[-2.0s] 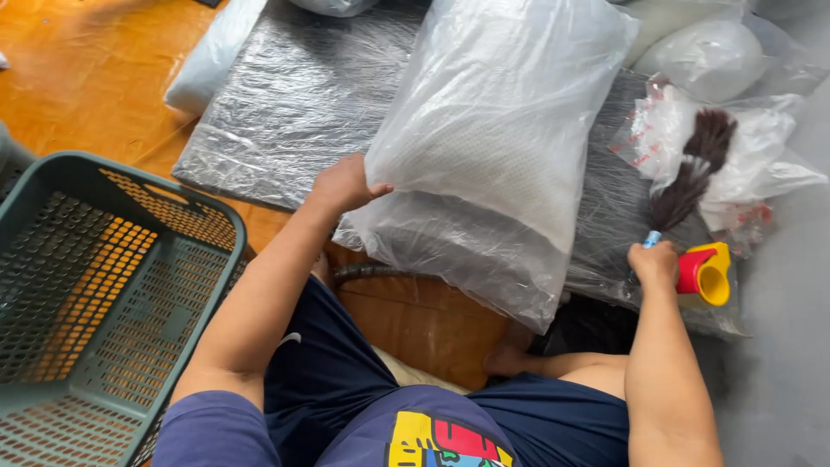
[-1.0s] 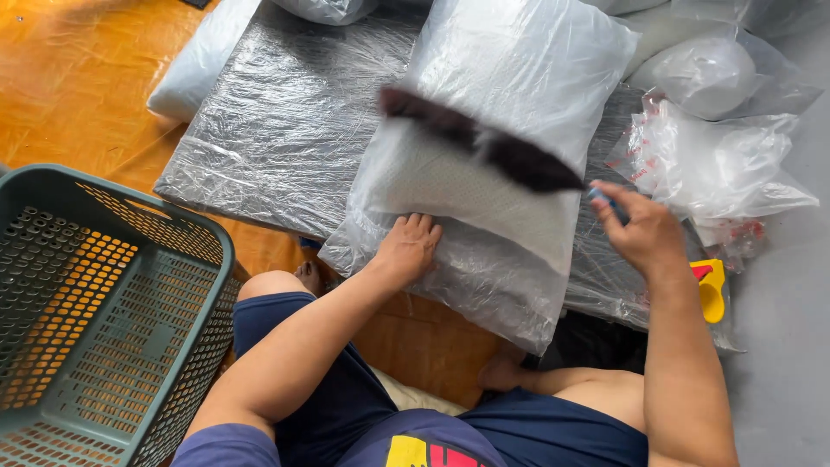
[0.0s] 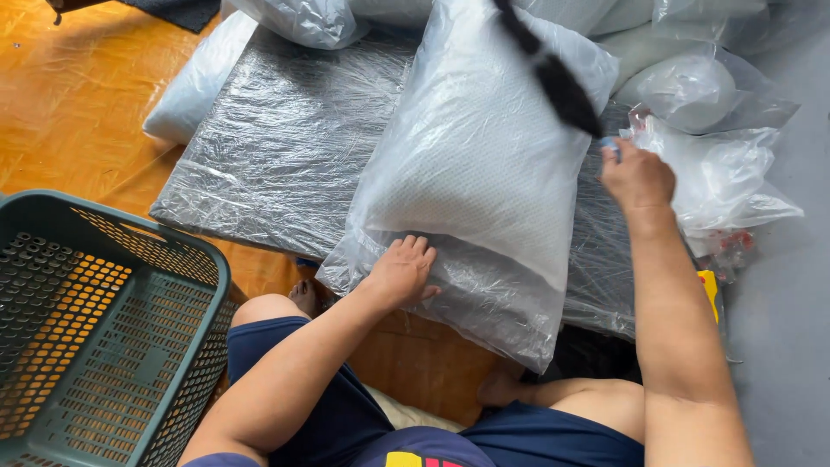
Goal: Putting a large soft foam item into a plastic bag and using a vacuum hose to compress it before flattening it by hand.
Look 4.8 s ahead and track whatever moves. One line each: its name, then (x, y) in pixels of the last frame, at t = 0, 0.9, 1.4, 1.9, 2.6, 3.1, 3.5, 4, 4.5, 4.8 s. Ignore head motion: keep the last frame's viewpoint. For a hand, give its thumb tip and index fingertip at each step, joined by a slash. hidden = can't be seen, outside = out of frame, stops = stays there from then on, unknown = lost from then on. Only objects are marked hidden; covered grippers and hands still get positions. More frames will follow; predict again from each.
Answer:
white foam pillow in a clear plastic bag: (473, 162) (472, 178) (481, 172) (480, 180) (474, 169) (470, 177) (471, 176) (471, 189) (472, 177) (470, 179)
dark feather duster with a blue handle: (555, 75) (486, 273) (466, 272) (552, 135) (554, 91) (560, 45) (596, 98) (511, 227) (457, 342) (569, 161)
left hand: (436, 293)/(426, 255) (353, 161)/(342, 190) (389, 191)/(362, 209) (397, 198)/(374, 207) (395, 196)/(371, 209) (398, 194)/(374, 209) (385, 187)/(365, 208) (344, 153)/(345, 184) (374, 180)/(356, 197) (397, 215)/(366, 201)
right hand: (608, 151)/(614, 147) (567, 325)/(594, 324) (554, 320)/(569, 313) (604, 224)/(608, 222) (586, 210)/(594, 187) (575, 111)/(586, 91) (603, 180)/(611, 178) (586, 322)/(595, 325) (569, 337)/(577, 338) (586, 278)/(587, 270)

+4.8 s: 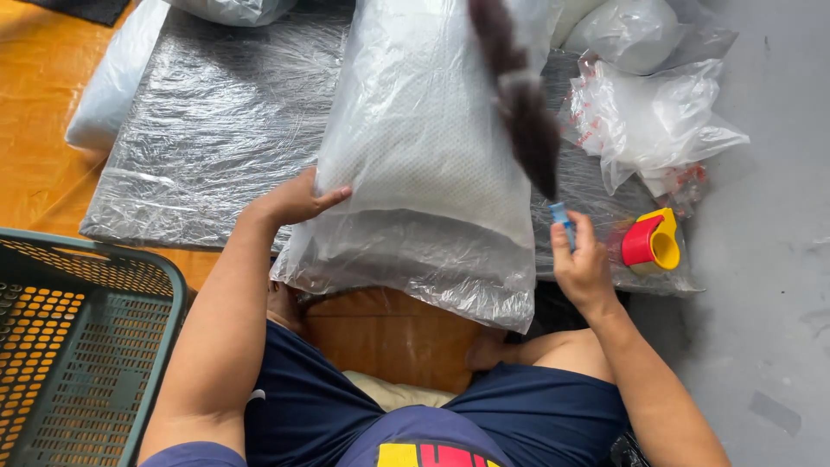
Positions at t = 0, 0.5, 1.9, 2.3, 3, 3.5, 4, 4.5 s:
white foam pillow in a clear plastic bag: (428, 143) (422, 138) (439, 138) (453, 118) (448, 136) (449, 144) (458, 123) (422, 135)
dark feather duster with a blue handle: (525, 110) (492, 71) (488, 75) (350, 138) (570, 53) (573, 130) stops
left hand: (357, 190)/(324, 180) (354, 193)/(324, 182) (422, 205)/(377, 137) (417, 234)/(403, 168) (417, 226)/(399, 158) (383, 183)/(315, 154) (406, 168)/(350, 171) (448, 254)/(422, 233)
right hand: (555, 227)/(555, 220) (529, 181)/(536, 173) (532, 188)/(536, 156) (461, 148)/(449, 130) (579, 162)/(586, 152) (566, 184)/(580, 180) (528, 162)/(525, 162) (343, 217)/(351, 148)

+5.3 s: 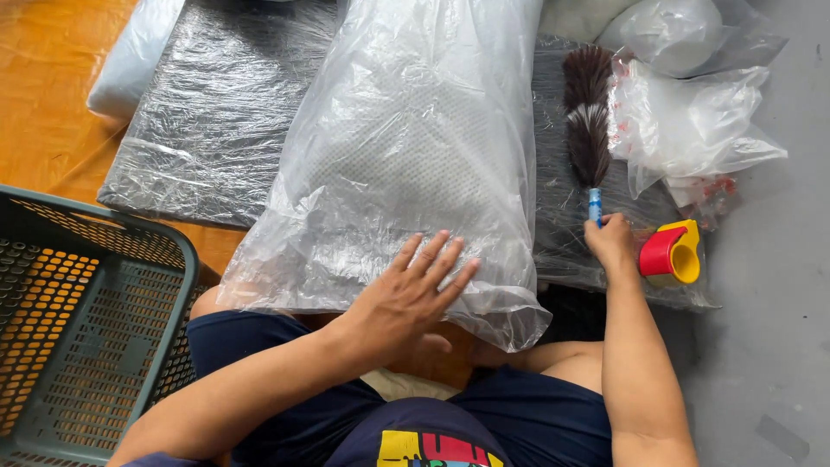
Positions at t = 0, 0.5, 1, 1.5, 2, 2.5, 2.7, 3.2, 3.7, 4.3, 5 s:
white foam pillow in a clear plastic bag: (409, 156) (408, 180) (404, 186) (417, 177) (407, 164) (432, 175) (417, 158) (436, 145) (431, 147) (410, 174) (418, 170)
dark feather duster with a blue handle: (589, 136) (491, 112) (490, 175) (431, 230) (537, 133) (365, 113) (366, 78) outside (439, 0) (469, 145) (420, 354)
left hand: (450, 342)/(473, 262) (423, 329)/(432, 296) (282, 99)/(285, 110) (300, 144)/(296, 169) (348, 180)/(312, 176) (366, 188)/(318, 171) (415, 225)/(381, 216) (411, 222)/(406, 223) (405, 225)/(401, 224) (344, 156)/(330, 182) (305, 127)/(281, 139)
right hand: (592, 222)/(605, 221) (564, 222)/(563, 203) (564, 285)/(568, 272) (527, 308)/(531, 296) (549, 238)/(555, 226) (495, 186)/(499, 163) (463, 142)/(466, 120) outside (509, 40)/(522, 40) (518, 258)/(528, 261) (513, 351)/(525, 344)

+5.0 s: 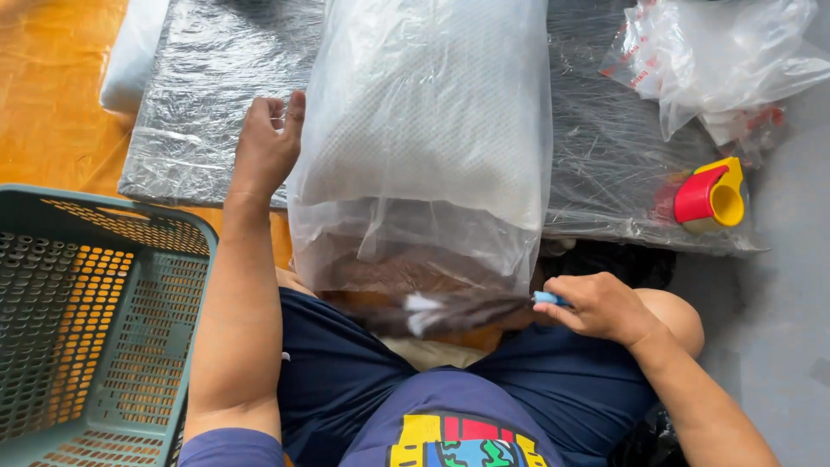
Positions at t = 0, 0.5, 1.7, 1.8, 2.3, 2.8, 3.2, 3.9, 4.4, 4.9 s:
white foam pillow in a clear plastic bag: (425, 123) (443, 115) (429, 91) (429, 84) (398, 98) (368, 70) (360, 71) (388, 112) (412, 99) (415, 92)
dark feather duster with a blue handle: (447, 313) (422, 82) (395, 85) (361, 98) (636, 53) (620, 45) (612, 37) (532, 130) (393, 88) (344, 131)
left hand: (303, 90)/(283, 109) (382, 126)/(323, 106) (413, 137)/(373, 88) (390, 133)/(351, 90) (375, 182)/(340, 102) (264, 119)/(203, 80) (241, 107)/(209, 93) (239, 123)/(242, 109) (306, 145)/(296, 130) (306, 145)/(289, 127)
right hand: (543, 302)/(556, 294) (543, 192)/(547, 156) (444, 224)/(450, 231) (448, 220)/(449, 226) (629, 144)/(634, 138) (624, 144)/(633, 129) (594, 128)/(580, 152) (616, 194)/(638, 200) (528, 158)/(517, 126) (489, 154)/(473, 125)

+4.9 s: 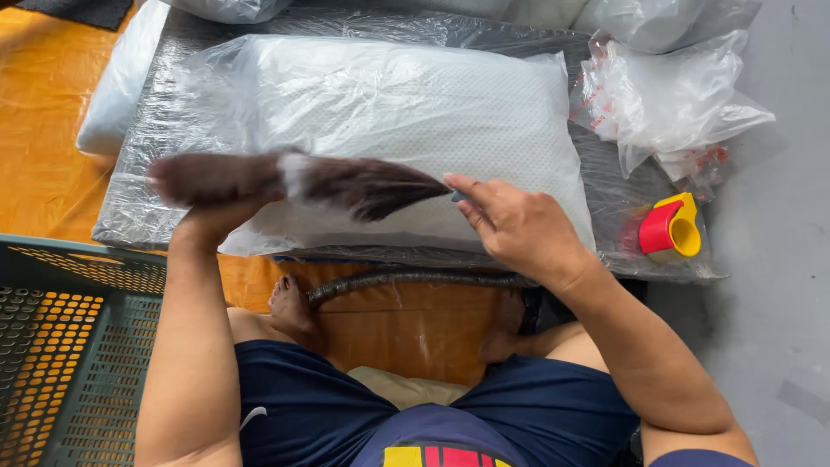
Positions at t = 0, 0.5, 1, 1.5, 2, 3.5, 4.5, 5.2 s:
white foam pillow in a clear plastic bag: (396, 136) (400, 152) (392, 147) (419, 156) (407, 165) (436, 165) (440, 151) (463, 166)
dark feather duster with a blue handle: (324, 182) (608, 120) (563, 124) (517, 75) (469, 163) (561, 123) (677, 150) (677, 150)
left hand: (287, 191)/(270, 172) (290, 190)/(283, 177) (321, 191)/(297, 183) (448, 288)/(445, 229) (210, 126)/(230, 135) (323, 188)/(306, 179) (365, 175)/(348, 180) (421, 260)/(401, 203)
right hand: (467, 202)/(450, 173) (634, 220)/(639, 208) (534, 215)/(548, 218) (552, 154)/(561, 158) (539, 294)/(534, 279) (586, 228)/(595, 206) (534, 177)/(528, 182) (510, 258)/(514, 236)

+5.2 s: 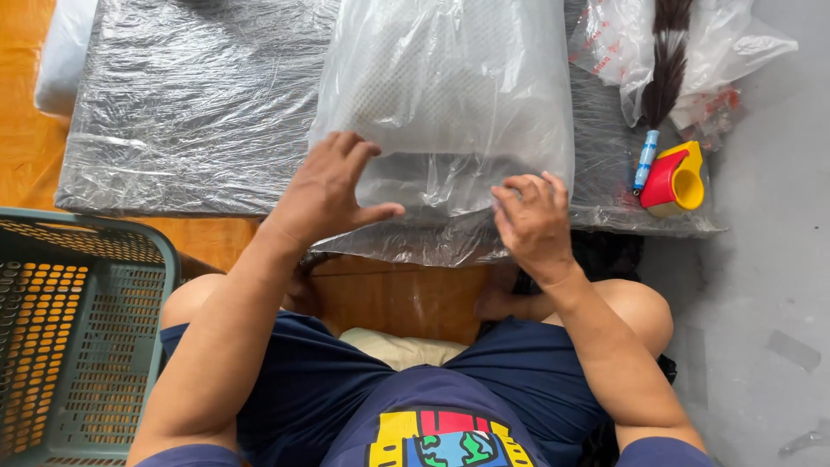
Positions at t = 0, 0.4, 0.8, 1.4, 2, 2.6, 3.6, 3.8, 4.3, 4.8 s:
white foam pillow in a clear plastic bag: (444, 104) (463, 111) (457, 107) (456, 108) (455, 111) (458, 106) (451, 110) (446, 109) (449, 113) (461, 107)
grey vacuum hose: (311, 261) hidden hidden hidden hidden hidden (479, 279) (512, 273) (557, 251) (550, 248)
left hand: (400, 210)/(377, 149) (412, 177)/(423, 132) (463, 252)/(455, 249) (489, 223)/(494, 179) (534, 208)/(519, 182) (520, 203)/(535, 191) (505, 192)/(501, 179) (501, 188)/(505, 163) (511, 205)/(505, 181) (532, 219)/(527, 191)
right hand: (494, 207)/(499, 183) (638, 183)/(651, 174) (523, 221)/(543, 211) (538, 198)/(555, 179) (695, 227)/(666, 231) (511, 241)/(519, 241) (479, 301)/(482, 272) (501, 307)/(504, 255) (558, 261)/(559, 212) (548, 258)/(556, 207)

